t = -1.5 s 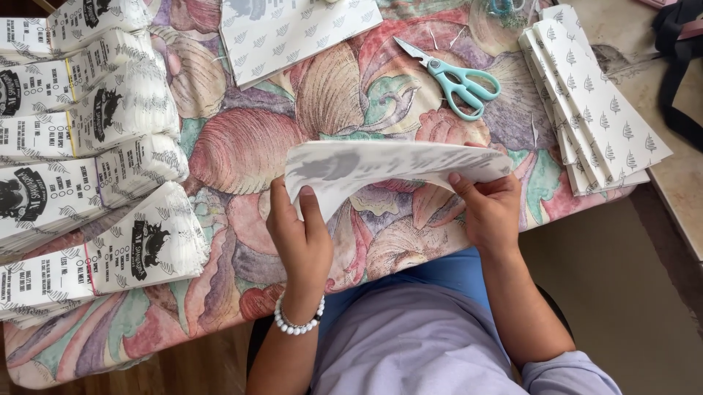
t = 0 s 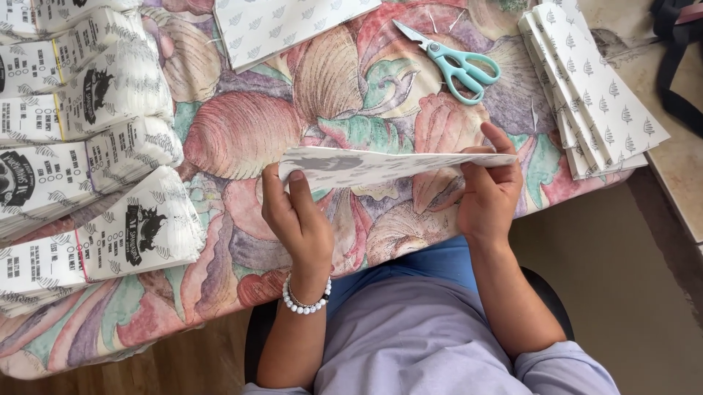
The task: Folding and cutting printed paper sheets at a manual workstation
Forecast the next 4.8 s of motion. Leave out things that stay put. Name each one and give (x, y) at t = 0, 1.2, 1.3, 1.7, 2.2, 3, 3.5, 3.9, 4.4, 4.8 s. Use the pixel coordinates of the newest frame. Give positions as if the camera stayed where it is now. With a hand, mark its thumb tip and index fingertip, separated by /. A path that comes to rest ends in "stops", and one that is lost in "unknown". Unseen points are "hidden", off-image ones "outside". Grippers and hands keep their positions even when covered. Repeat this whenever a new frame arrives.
white printed paper sheets: (393, 167) (367, 150) (368, 150) (399, 195) (409, 186) (411, 184) (396, 192) (400, 190) (406, 191) (407, 193)
left hand: (289, 177)/(301, 174) (295, 174)/(298, 169) (294, 176)/(300, 173) (292, 166)/(278, 142) (346, 120)/(350, 126) (350, 127)/(351, 130) (321, 123)/(331, 118) (352, 145)/(364, 126) (347, 148)/(365, 125) (348, 150)/(366, 124)
right hand: (464, 166)/(487, 128) (410, 118)/(409, 114) (411, 119)/(409, 119) (396, 142)/(396, 143) (393, 124)/(391, 123) (404, 136)/(377, 136) (396, 135)/(374, 137) (403, 131)/(385, 135) (460, 134)/(447, 132) (468, 139)/(444, 136)

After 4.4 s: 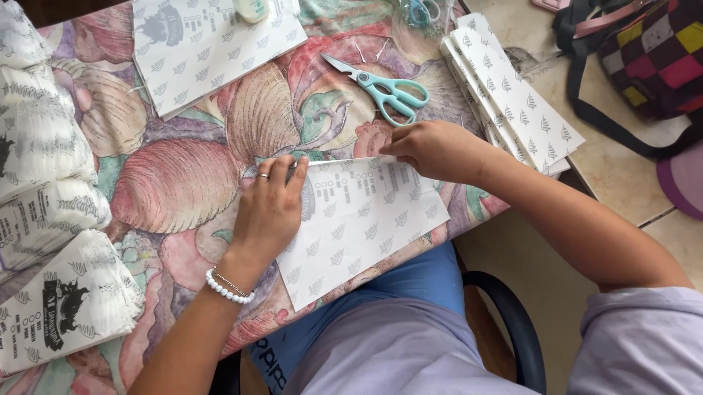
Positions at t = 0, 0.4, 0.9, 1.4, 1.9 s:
left hand: (287, 186)/(303, 161) (290, 188)/(305, 160) (290, 189)/(311, 165) (291, 189)/(315, 166) (299, 189)/(327, 166)
right hand: (398, 159)/(386, 158) (407, 163)/(384, 162) (406, 167)/(371, 167) (402, 171)/(360, 166) (397, 173)/(354, 166)

